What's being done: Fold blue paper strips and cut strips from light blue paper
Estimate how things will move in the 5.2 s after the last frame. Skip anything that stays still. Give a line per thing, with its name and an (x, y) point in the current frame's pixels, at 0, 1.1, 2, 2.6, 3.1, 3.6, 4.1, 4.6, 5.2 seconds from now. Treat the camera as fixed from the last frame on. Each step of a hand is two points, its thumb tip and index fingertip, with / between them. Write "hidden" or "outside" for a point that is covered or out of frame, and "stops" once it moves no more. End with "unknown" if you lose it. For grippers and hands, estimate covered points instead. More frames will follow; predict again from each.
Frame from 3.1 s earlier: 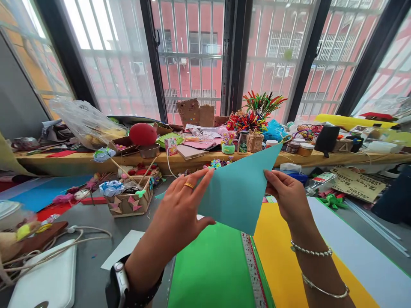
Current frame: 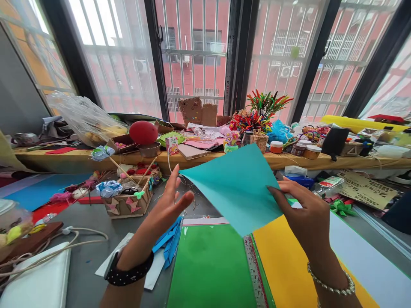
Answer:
light blue paper sheet: (236, 187) (232, 216) (231, 171) (206, 181) (224, 187) (223, 198) (218, 215) (235, 195) (208, 200)
left hand: (191, 187)/(179, 166) (203, 204)/(203, 200) (205, 187)/(208, 180) (190, 178)/(201, 174) (181, 185)/(172, 168) (190, 192)/(191, 192) (189, 196)/(191, 196) (172, 176)/(186, 177) (193, 181)/(193, 175)
right hand: (273, 190)/(270, 191) (270, 198)/(265, 193) (267, 189)/(262, 186) (243, 212)/(225, 197) (265, 189)/(261, 185) (248, 200)/(247, 186) (246, 211)/(240, 199) (262, 201)/(255, 191) (263, 248)/(241, 195)

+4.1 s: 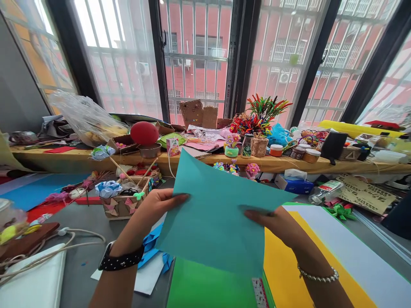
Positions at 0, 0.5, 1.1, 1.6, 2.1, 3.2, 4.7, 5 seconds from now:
light blue paper sheet: (220, 216) (237, 196) (210, 201) (251, 241) (256, 247) (252, 256) stops
left hand: (190, 196)/(192, 197) (174, 175)/(187, 177) (196, 181)/(195, 175) (247, 224)/(244, 223) (236, 216)/(237, 219) (235, 215)/(232, 226) (229, 213)/(228, 213) (228, 215)/(229, 215)
right hand: (248, 212)/(242, 200) (264, 202)/(257, 192) (266, 249)/(244, 195) (255, 203)/(260, 185) (262, 214)/(263, 184) (254, 218)/(256, 188) (265, 210)/(257, 204) (269, 207)/(261, 206)

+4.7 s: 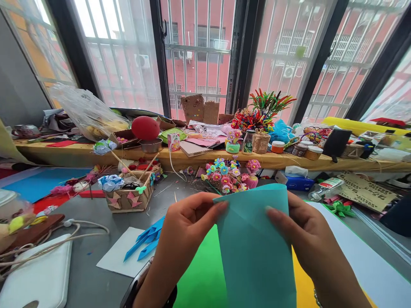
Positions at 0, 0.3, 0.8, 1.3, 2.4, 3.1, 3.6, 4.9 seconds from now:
light blue paper sheet: (256, 248) (254, 248) (255, 260) (250, 266) (251, 267) (242, 263) (245, 237) (242, 243)
left hand: (230, 208)/(229, 208) (229, 210)/(230, 210) (224, 218)/(231, 216) (227, 231)/(233, 235) (226, 225)/(232, 225) (211, 208)/(219, 215) (189, 185)/(184, 172) (220, 200)/(220, 218)
right hand: (266, 206)/(258, 200) (270, 203)/(262, 202) (257, 218)/(256, 227) (260, 222)/(263, 221) (240, 226)/(249, 238) (244, 221)/(249, 230) (254, 203)/(252, 205) (257, 212)/(248, 202)

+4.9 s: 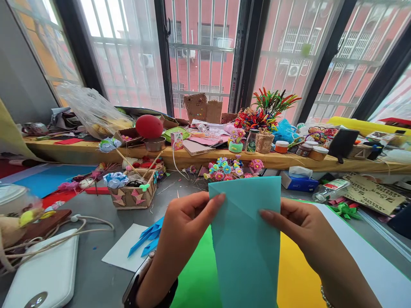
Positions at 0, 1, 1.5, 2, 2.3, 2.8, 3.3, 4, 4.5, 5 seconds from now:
light blue paper sheet: (246, 242) (247, 247) (247, 247) (248, 248) (249, 248) (250, 248) (251, 248) (253, 248) (258, 245) (242, 236)
left hand: (224, 199)/(223, 217) (227, 199)/(221, 216) (226, 198)/(214, 224) (228, 201)/(224, 213) (228, 202)/(224, 215) (228, 201)/(220, 219) (228, 202)/(220, 219) (227, 199)/(212, 224) (246, 219)/(243, 230) unknown
right hand: (261, 212)/(252, 201) (259, 216)/(249, 210) (256, 213)/(252, 216) (257, 215)/(252, 217) (257, 214)/(252, 218) (257, 212)/(253, 218) (258, 211)/(255, 216) (258, 212)/(256, 217) (263, 209)/(259, 211) (259, 213)/(256, 220)

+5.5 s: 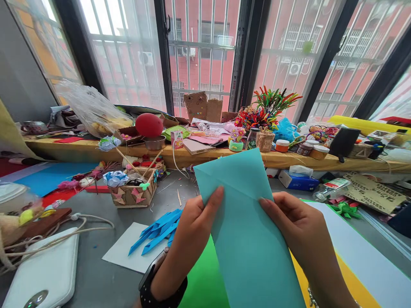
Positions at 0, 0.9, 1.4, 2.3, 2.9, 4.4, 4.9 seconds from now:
light blue paper sheet: (247, 231) (255, 200) (256, 196) (248, 187) (236, 200) (251, 235) (245, 243)
left hand: (227, 190)/(235, 202) (236, 200)/(234, 206) (242, 212)/(243, 217) (235, 201)/(232, 215) (227, 196)/(229, 195) (246, 202)/(244, 215) (241, 202)/(241, 208)
right hand: (260, 202)/(259, 210) (263, 196)/(259, 193) (265, 196)/(261, 190) (258, 197)/(256, 199) (260, 198)/(258, 206) (267, 201)/(261, 204) (259, 206)/(253, 210)

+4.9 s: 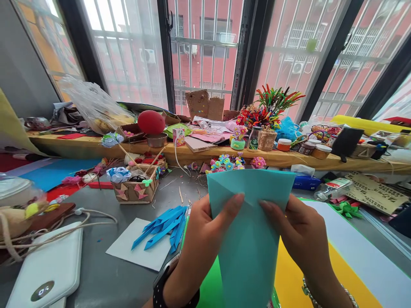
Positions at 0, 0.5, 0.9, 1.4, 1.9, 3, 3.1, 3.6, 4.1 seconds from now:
light blue paper sheet: (249, 237) (248, 238) (245, 234) (247, 243) (254, 235) (235, 213) (229, 215) (225, 188) (223, 231)
left hand: (245, 197)/(244, 204) (241, 195)/(241, 208) (231, 189)/(235, 200) (217, 198)/(215, 202) (231, 209)/(241, 199) (205, 197)/(212, 198) (205, 198)/(211, 200) (196, 180)/(195, 183) (218, 190)/(221, 189)
right hand: (262, 201)/(256, 205) (262, 203)/(255, 205) (262, 199)/(259, 205) (248, 208)/(250, 216) (248, 206)/(242, 211) (279, 194)/(274, 196) (279, 194)/(275, 197) (296, 184)/(278, 185) (253, 205)/(258, 225)

